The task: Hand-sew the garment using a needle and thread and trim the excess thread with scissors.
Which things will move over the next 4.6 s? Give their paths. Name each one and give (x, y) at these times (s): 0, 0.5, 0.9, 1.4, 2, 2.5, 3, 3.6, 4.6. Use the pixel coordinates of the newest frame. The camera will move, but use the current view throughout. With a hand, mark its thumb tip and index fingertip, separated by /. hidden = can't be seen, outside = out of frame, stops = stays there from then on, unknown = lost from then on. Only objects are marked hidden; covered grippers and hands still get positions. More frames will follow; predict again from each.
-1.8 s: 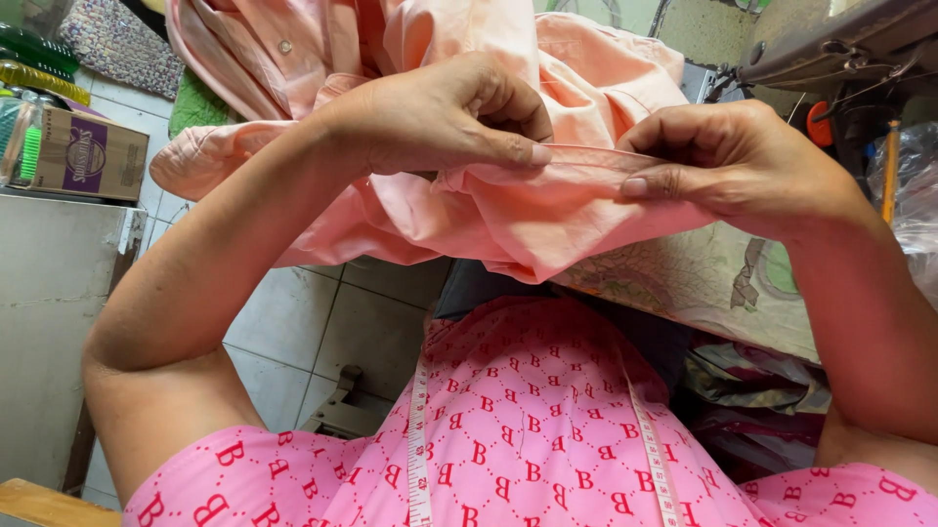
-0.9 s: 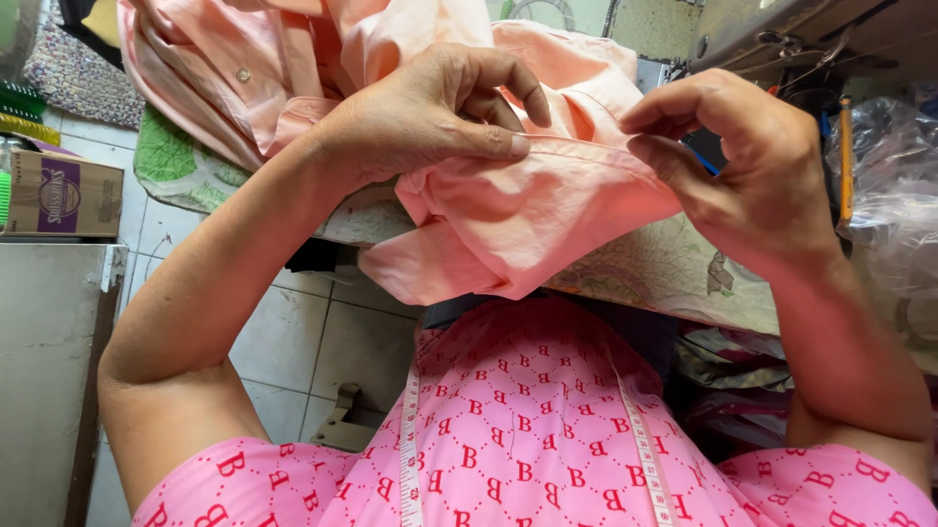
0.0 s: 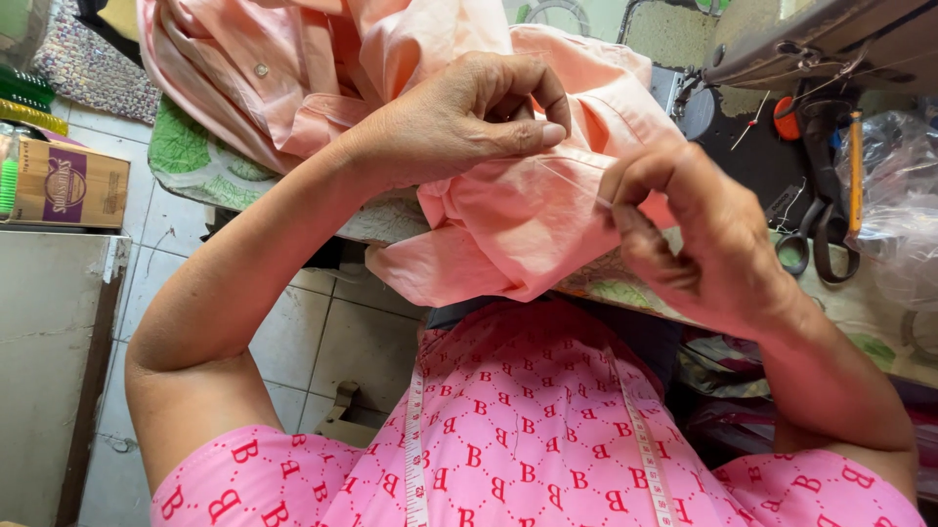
peach button-up shirt: (440, 146) (450, 145) (444, 133) (441, 131) (443, 123) (451, 120) (455, 123) (464, 119) (465, 117)
left hand: (562, 134)/(558, 136) (534, 166)/(544, 148) (516, 175)/(519, 149) (510, 227)/(512, 218) (507, 182)/(516, 197) (510, 180)/(515, 172) (508, 184)/(515, 187) (542, 173)/(528, 164) (539, 180)/(531, 175)
right hand: (627, 211)/(624, 210) (628, 195)/(623, 145) (597, 199)/(599, 176) (599, 217)/(603, 199) (572, 160)/(571, 169) (576, 182)/(584, 183) (604, 194)/(600, 182) (602, 173)/(593, 188) (590, 213)/(596, 201)

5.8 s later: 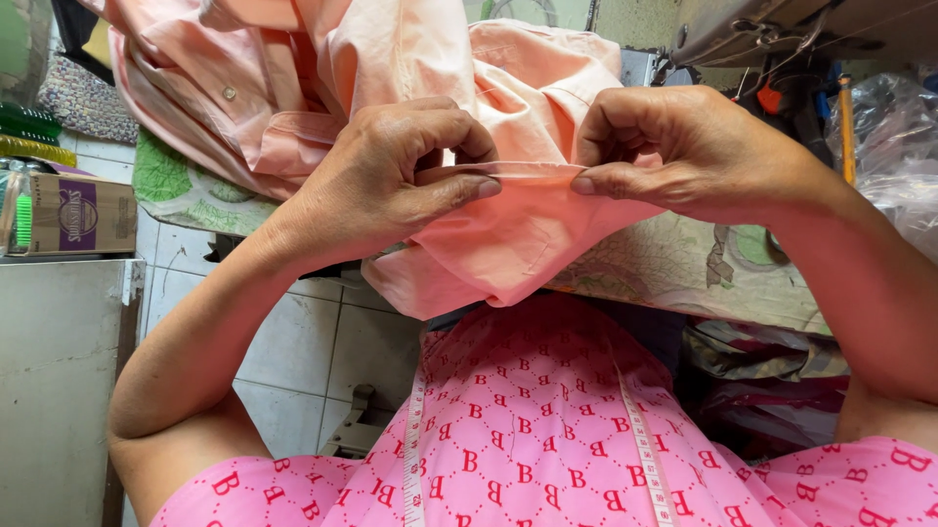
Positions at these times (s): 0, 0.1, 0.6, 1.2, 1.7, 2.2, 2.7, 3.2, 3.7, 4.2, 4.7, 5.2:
peach button-up shirt: (422, 124) (420, 124) (404, 126) (402, 141) (409, 135) (421, 134) (423, 133) (431, 123) (424, 129) (398, 94) (370, 94) (355, 99)
left hand: (493, 186)/(479, 183) (494, 184)/(479, 183) (470, 180)/(468, 188) (461, 258)/(469, 238) (476, 276)/(486, 248) (464, 280)/(480, 259) (458, 270)/(477, 259) (463, 263)/(477, 259) (415, 213)/(414, 200) (272, 36)/(296, 44) (300, 35)/(305, 27) (493, 129)/(491, 98)
right hand: (575, 185)/(598, 181) (575, 187)/(596, 181) (589, 199)/(586, 198) (594, 246)/(577, 236) (587, 273)/(573, 260) (601, 273)/(579, 250) (604, 270)/(593, 255) (671, 214)/(677, 187) (656, 174)/(651, 170) (612, 156)/(605, 147) (601, 113)/(601, 100) (602, 110)/(602, 95)

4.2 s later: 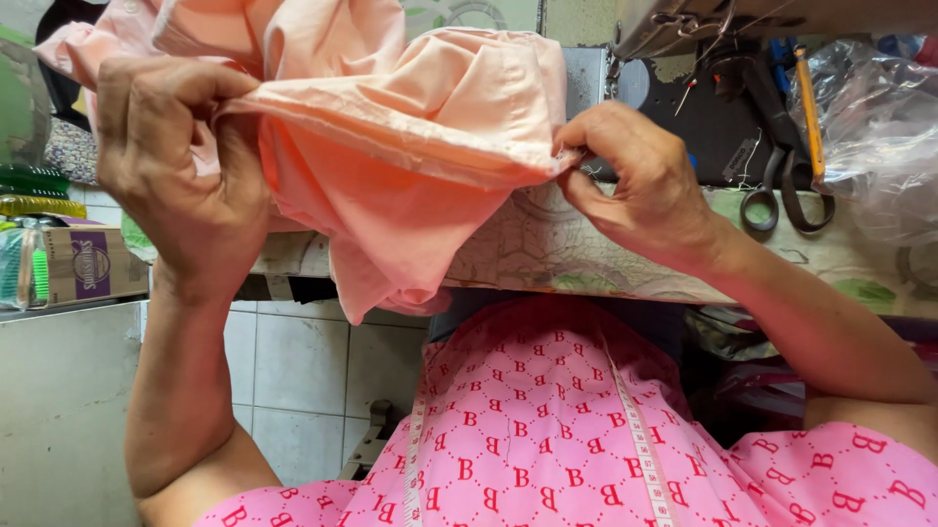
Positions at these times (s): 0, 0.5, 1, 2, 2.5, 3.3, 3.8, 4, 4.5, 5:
peach button-up shirt: (344, 124) (327, 126) (307, 134) (313, 154) (334, 147) (349, 133) (345, 135) (339, 139) (342, 138) (332, 141)
left hand: (215, 87)/(239, 92) (257, 78)/(260, 70) (434, 148)/(429, 119) (453, 174)/(441, 146) (486, 142)/(474, 135) (485, 143)/(478, 154) (496, 150)/(474, 148) (495, 140)/(468, 137) (471, 146)/(467, 147) (462, 154)/(467, 150)
right hand: (567, 157)/(558, 149) (550, 117)/(548, 104) (549, 114)/(548, 100) (559, 159)/(549, 150) (574, 173)/(566, 168) (586, 154)/(597, 146) (556, 171)/(563, 144) (553, 167)/(561, 156) (561, 176)/(565, 163) (566, 181)/(576, 167)

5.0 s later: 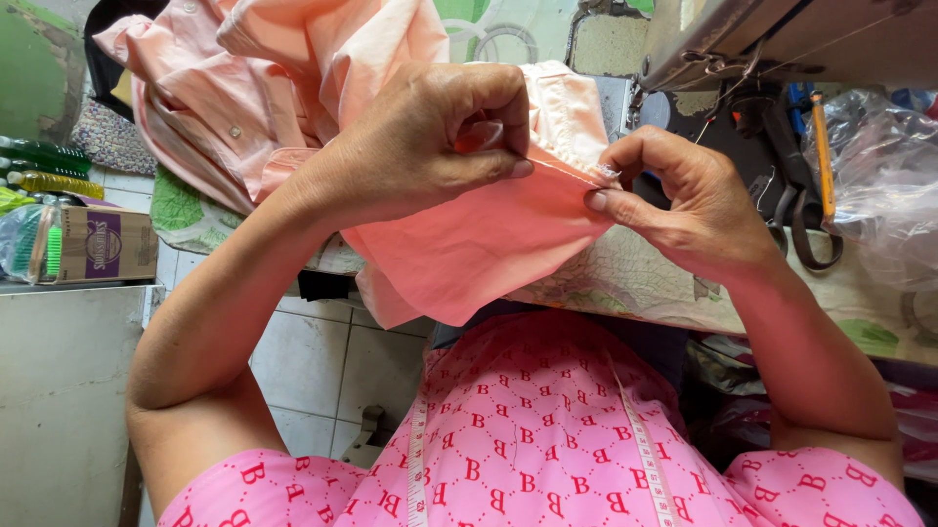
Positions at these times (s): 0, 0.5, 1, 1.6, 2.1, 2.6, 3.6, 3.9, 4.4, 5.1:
peach button-up shirt: (381, 139) (375, 143) (384, 135) (390, 131) (377, 140) (373, 148) (351, 143) (362, 135) (378, 134) (391, 128)
left hand: (502, 161)/(509, 157) (512, 169)/(513, 143) (516, 147)/(529, 123) (497, 164)/(529, 168) (502, 162)/(530, 144) (533, 176)/(549, 156) (475, 148)/(443, 166) (492, 165)/(455, 191) (487, 169)/(467, 172) (532, 175)/(527, 173)
right hand: (592, 196)/(602, 183) (594, 203)/(597, 189) (606, 202)/(605, 180) (583, 214)/(589, 199) (584, 213)/(591, 201) (545, 202)/(556, 174) (575, 182)/(590, 165) (577, 178)/(590, 166) (579, 193)/(591, 182) (584, 191)/(594, 176)

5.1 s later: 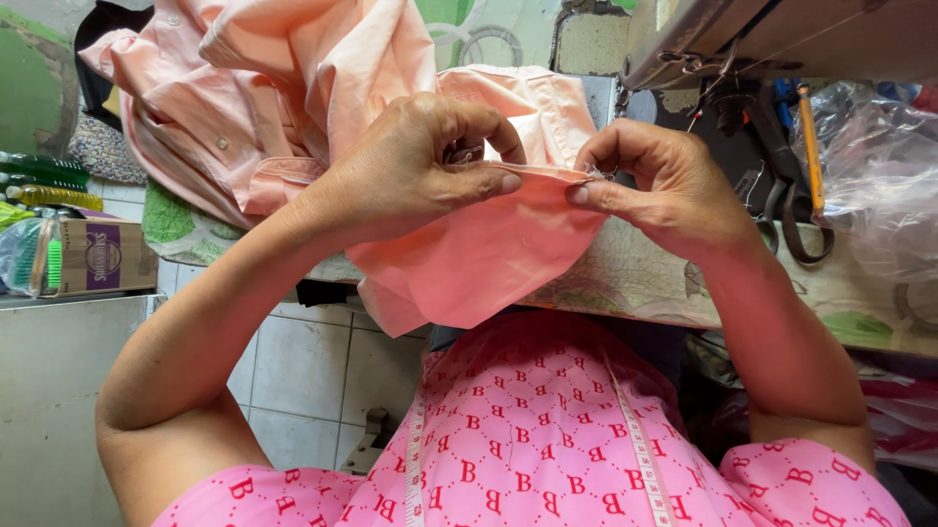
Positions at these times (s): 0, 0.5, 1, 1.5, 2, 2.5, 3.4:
peach button-up shirt: (374, 139) (394, 135) (389, 132) (386, 136) (384, 135) (382, 140) (402, 135)
left hand: (515, 181)/(510, 180) (529, 204)/(555, 148) (520, 167)/(518, 158) (521, 165)/(524, 146) (521, 181)/(536, 189) (536, 185)/(543, 182) (571, 253)/(575, 232)
right hand: (570, 194)/(580, 180) (566, 189)/(579, 182) (582, 188)/(585, 159) (579, 191)/(595, 177) (580, 199)/(587, 188) (581, 206)/(589, 189) (601, 207)/(601, 201)

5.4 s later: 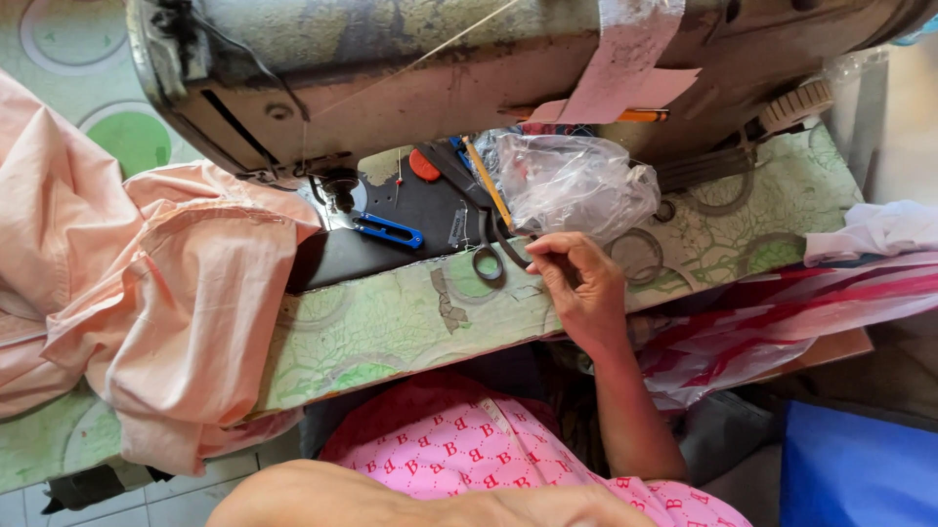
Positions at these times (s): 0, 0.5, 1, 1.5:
right hand: (537, 255)/(531, 253) (549, 247)/(541, 233) (658, 230)/(643, 209) (614, 245)/(603, 221)

